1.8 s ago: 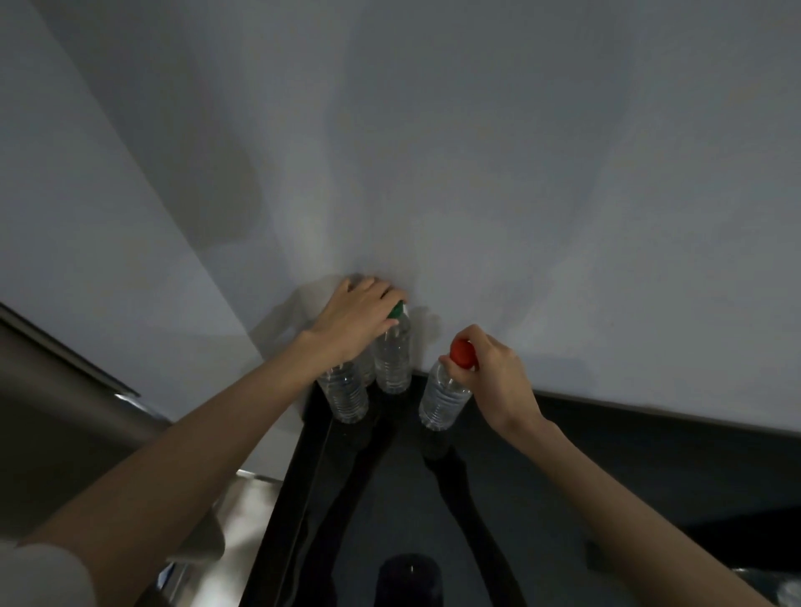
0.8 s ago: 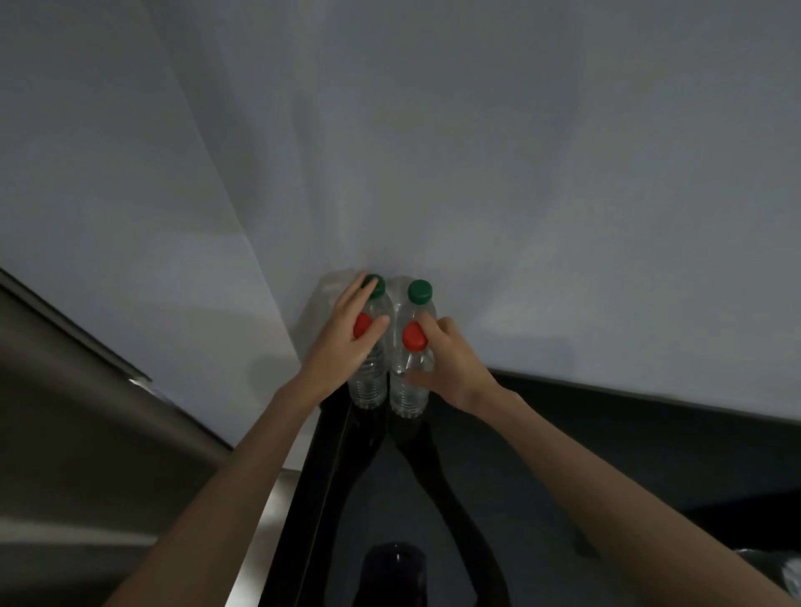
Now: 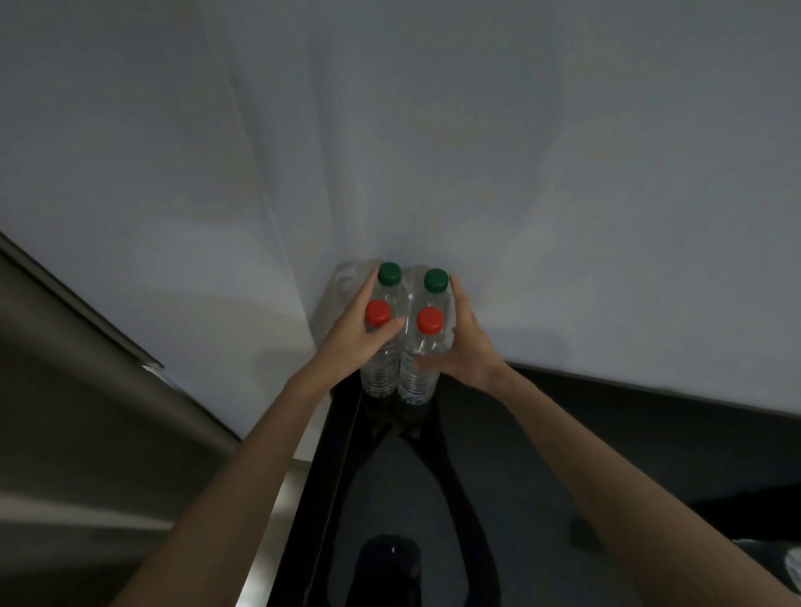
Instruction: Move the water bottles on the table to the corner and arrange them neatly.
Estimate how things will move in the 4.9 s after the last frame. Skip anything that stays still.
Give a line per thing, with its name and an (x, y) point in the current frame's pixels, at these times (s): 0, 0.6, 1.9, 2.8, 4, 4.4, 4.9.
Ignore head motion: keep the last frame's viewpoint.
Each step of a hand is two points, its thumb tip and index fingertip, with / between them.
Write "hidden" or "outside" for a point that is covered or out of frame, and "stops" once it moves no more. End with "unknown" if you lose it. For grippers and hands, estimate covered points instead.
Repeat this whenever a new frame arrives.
red-capped water bottle: hidden hidden outside outside (595, 582) (487, 419) (486, 383)
red-capped water bottle: hidden hidden outside outside (713, 572) (571, 455) (545, 417)
left hand: (403, 323)/(385, 266) (411, 320)/(396, 264) outside outside (598, 534)/(584, 508) (494, 394)/(490, 378) (495, 361)/(493, 325)
right hand: (402, 366)/(450, 274) (428, 360)/(449, 281) outside outside (734, 542)/(739, 508) (578, 425)/(587, 406) (545, 395)/(553, 373)

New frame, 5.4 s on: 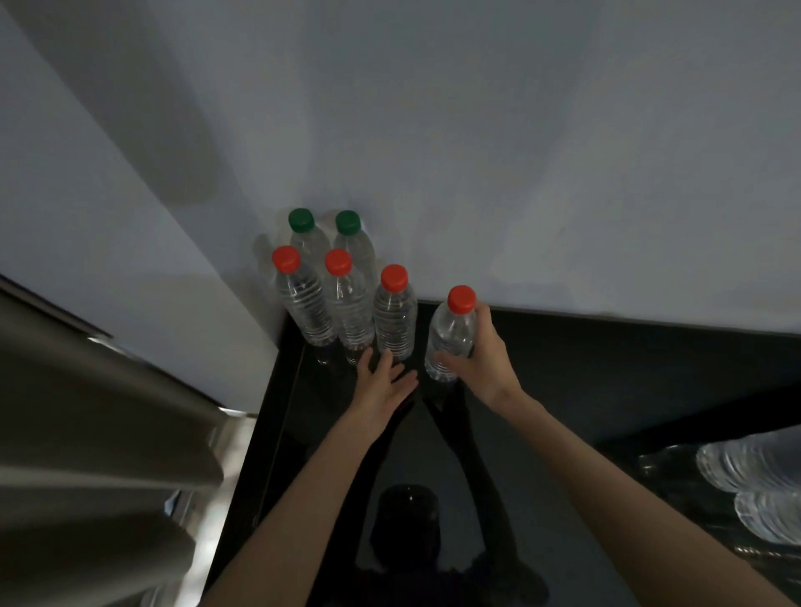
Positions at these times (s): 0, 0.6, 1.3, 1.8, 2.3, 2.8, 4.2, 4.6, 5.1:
red-capped water bottle: (451, 335) (437, 314) stops
red-capped water bottle: (771, 516) (771, 516) (771, 516) (771, 516) (771, 516) outside (426, 365) (399, 356) (400, 357)
green-capped water bottle: outside outside outside outside outside outside (563, 387) (509, 276) (421, 236)
left hand: (393, 351)/(373, 346) (388, 338)/(381, 334) (398, 342)/(387, 333) (557, 403)/(570, 372) outside outside (450, 361)/(455, 346) (410, 345)/(408, 330) (409, 347)/(409, 330)
right hand: (434, 358)/(458, 304) (420, 335)/(442, 284) (422, 328)/(445, 279) (635, 421)/(632, 379) outside outside (578, 358)/(588, 346) (506, 242)/(513, 229) (420, 210)/(423, 195)

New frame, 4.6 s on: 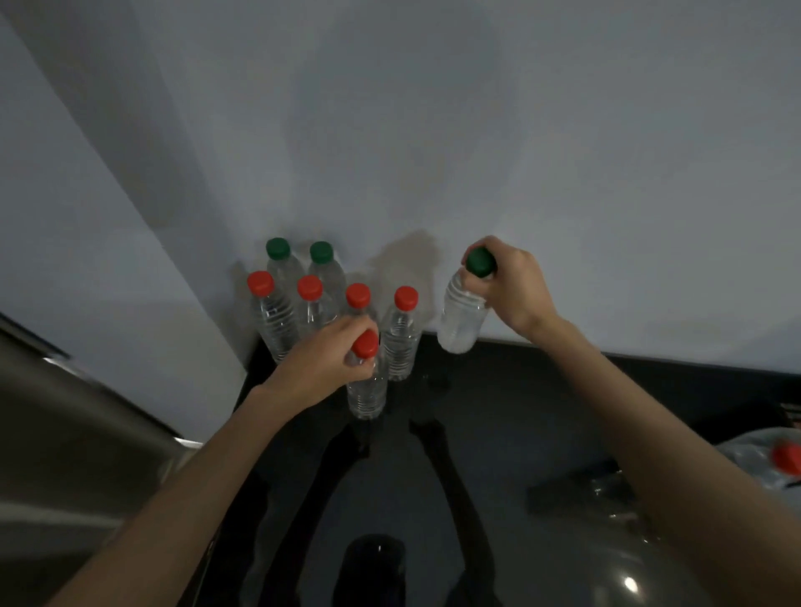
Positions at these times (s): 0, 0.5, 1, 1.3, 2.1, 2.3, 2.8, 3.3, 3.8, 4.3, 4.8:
red-capped water bottle: (365, 378) (368, 380) (369, 379) (370, 378) (461, 360) (453, 326) (406, 280) stops
green-capped water bottle: (466, 304) (388, 266) (367, 274) stops
left hand: (375, 364)/(373, 350) (374, 366)/(374, 350) (373, 363)/(375, 335) (360, 375)/(358, 350) (430, 376)/(436, 346) (399, 314)/(404, 288) (361, 302)/(368, 272) (360, 305)/(367, 269) (365, 320)/(363, 278) (367, 318)/(362, 268) (428, 356)/(421, 303)
right hand: (460, 273)/(467, 262) (388, 243)/(391, 230) (366, 270)/(357, 248) (378, 289)/(371, 282) (456, 331)/(461, 314) (457, 302)/(459, 287) (403, 270)/(401, 249) (410, 275)/(408, 250) (409, 327)/(394, 300) (398, 334)/(389, 285) (505, 391)/(504, 335)

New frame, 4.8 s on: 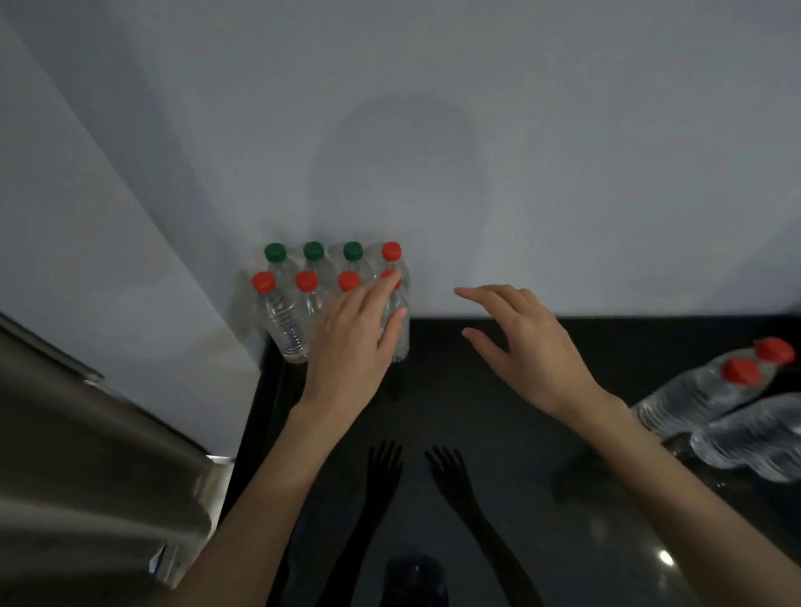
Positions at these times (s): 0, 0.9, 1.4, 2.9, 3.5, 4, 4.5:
red-capped water bottle: (692, 399) (692, 399) (700, 412) (533, 565) (399, 385) (388, 365) (386, 365)
red-capped water bottle: (748, 433) (748, 433) (757, 430) (626, 532) (459, 348) (428, 292) (425, 290)
left hand: (401, 309)/(392, 270) outside (772, 394)/(761, 350) (572, 566)/(558, 532) (409, 367)/(404, 353) (395, 343)/(391, 331) (394, 351)/(385, 330)
right hand: (468, 331)/(463, 287) outside outside (685, 547)/(668, 502) (456, 325)/(459, 308) (425, 272)/(431, 258) (431, 275)/(435, 249)

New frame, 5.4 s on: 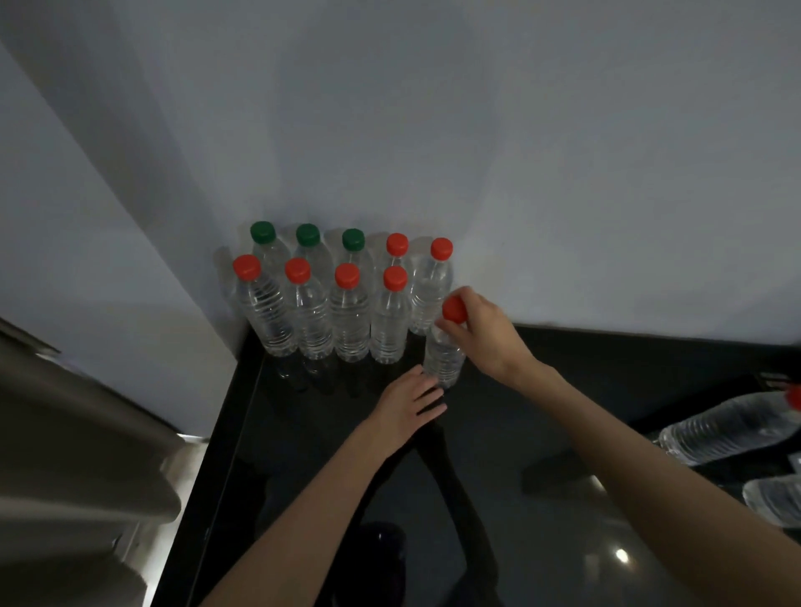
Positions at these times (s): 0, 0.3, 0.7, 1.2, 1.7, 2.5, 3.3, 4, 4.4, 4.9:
red-capped water bottle: (447, 345) (434, 317) stops
red-capped water bottle: (730, 427) (730, 427) (730, 427) (730, 427) (730, 427) (718, 428) (467, 390) (456, 378) (448, 377) (464, 364)
red-capped water bottle: (775, 501) (775, 501) (775, 501) (775, 501) (775, 501) outside (580, 376) (488, 290) (552, 280) (552, 280)
left hand: (427, 376)/(422, 369) (422, 359)/(420, 347) (420, 355)/(418, 344) (494, 355)/(502, 335) outside (775, 416)/(763, 396) (491, 372)/(489, 357) (478, 360)/(474, 331) (458, 385)/(446, 353) (456, 399)/(455, 388)
right hand: (437, 320)/(445, 307) (431, 290)/(439, 282) (430, 294)/(430, 278) (582, 333)/(570, 314) outside outside (562, 344)/(571, 332) (470, 265)/(475, 250) (485, 313)/(477, 285) (477, 344)/(471, 328)

